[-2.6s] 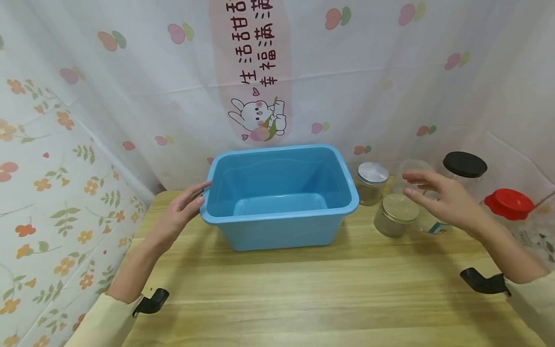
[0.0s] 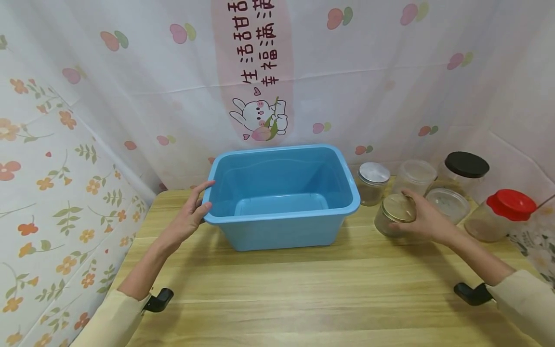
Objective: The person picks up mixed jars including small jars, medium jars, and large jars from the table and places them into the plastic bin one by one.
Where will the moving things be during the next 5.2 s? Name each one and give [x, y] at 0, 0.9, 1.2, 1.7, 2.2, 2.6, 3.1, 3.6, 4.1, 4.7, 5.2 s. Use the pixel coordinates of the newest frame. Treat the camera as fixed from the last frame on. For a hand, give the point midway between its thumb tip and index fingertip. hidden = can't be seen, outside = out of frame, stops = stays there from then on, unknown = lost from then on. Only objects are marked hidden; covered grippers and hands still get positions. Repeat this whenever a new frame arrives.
small clear jar with gold lid: [395, 215] [394, 215] [393, 215] [392, 212] [390, 208] [391, 204] [391, 197] [390, 187] [388, 180] [381, 168] [369, 159]
right hand: [400, 208] [400, 207] [400, 207] [400, 203] [397, 198] [397, 194] [395, 188] [394, 178] [392, 172] [381, 161] [369, 153]

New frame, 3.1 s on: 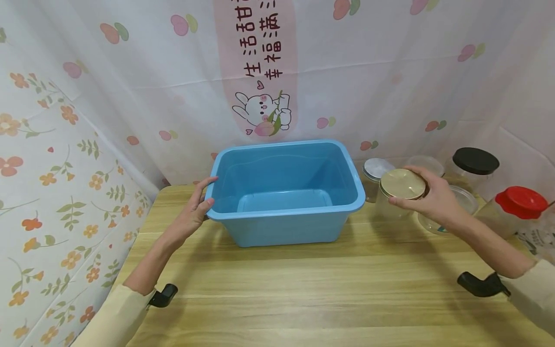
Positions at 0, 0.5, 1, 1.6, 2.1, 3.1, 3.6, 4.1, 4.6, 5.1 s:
small clear jar with gold lid: [397, 194] [397, 184] [395, 177] [388, 165] [375, 155] [348, 147] [334, 154] [325, 156] [318, 157] [313, 158]
right hand: [401, 185] [400, 175] [398, 169] [388, 158] [375, 149] [343, 148] [326, 160] [315, 164] [310, 169] [303, 168]

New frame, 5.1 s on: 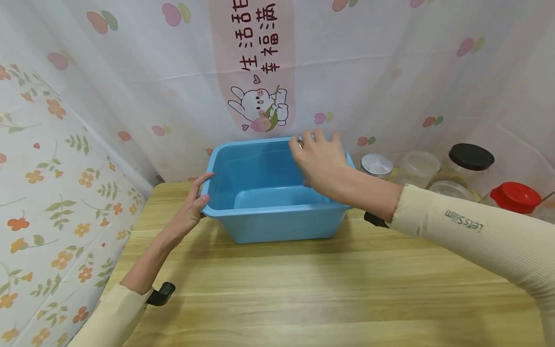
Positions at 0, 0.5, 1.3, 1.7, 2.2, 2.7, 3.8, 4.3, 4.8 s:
small clear jar with gold lid: [310, 154] [243, 202] stops
right hand: [301, 165] [297, 161] [347, 147] [362, 145] [377, 139] [390, 138] [437, 140] [444, 149] [444, 163]

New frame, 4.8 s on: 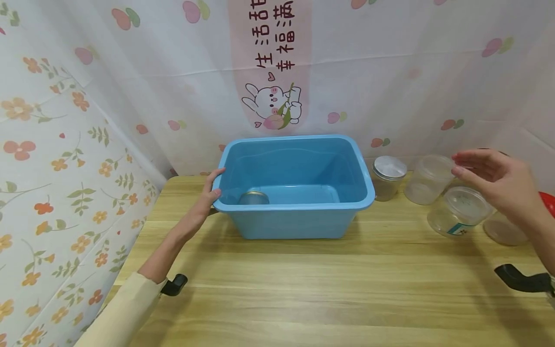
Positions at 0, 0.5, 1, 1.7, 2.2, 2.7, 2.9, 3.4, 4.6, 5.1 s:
medium clear jar with clear lid and teal label: [459, 212] [459, 212] [459, 212] [459, 212] [458, 212] [459, 212] [459, 211] [458, 211] [463, 204] [467, 199]
right hand: [462, 166] [463, 185] [464, 190] [465, 195] [469, 196] [470, 198] [471, 198] [467, 200] [472, 195] [473, 189]

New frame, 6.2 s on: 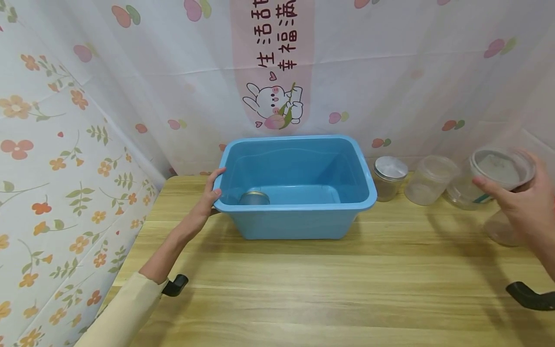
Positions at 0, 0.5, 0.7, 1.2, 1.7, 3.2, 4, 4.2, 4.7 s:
medium clear jar with clear lid and teal label: [487, 179] [488, 166] [485, 159] [472, 147] [462, 139] [388, 128] [367, 125] [360, 126] [328, 127]
right hand: [495, 167] [491, 153] [486, 148] [477, 135] [463, 126] [390, 116] [365, 115] [359, 115] [328, 119]

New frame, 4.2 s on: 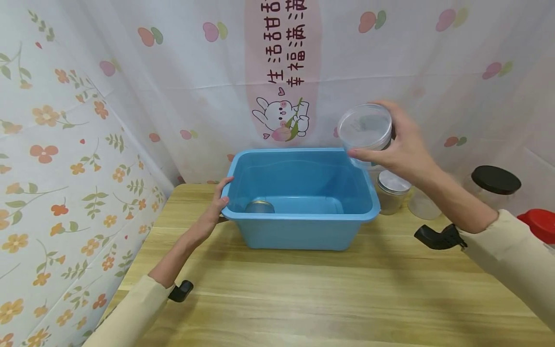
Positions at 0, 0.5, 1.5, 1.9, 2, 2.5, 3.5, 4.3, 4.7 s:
medium clear jar with clear lid and teal label: [365, 136] [338, 136] [318, 163] [306, 205] stops
right hand: [363, 128] [333, 131] [306, 164] [323, 156] [331, 154] [371, 147] [403, 171] [406, 177] [405, 178]

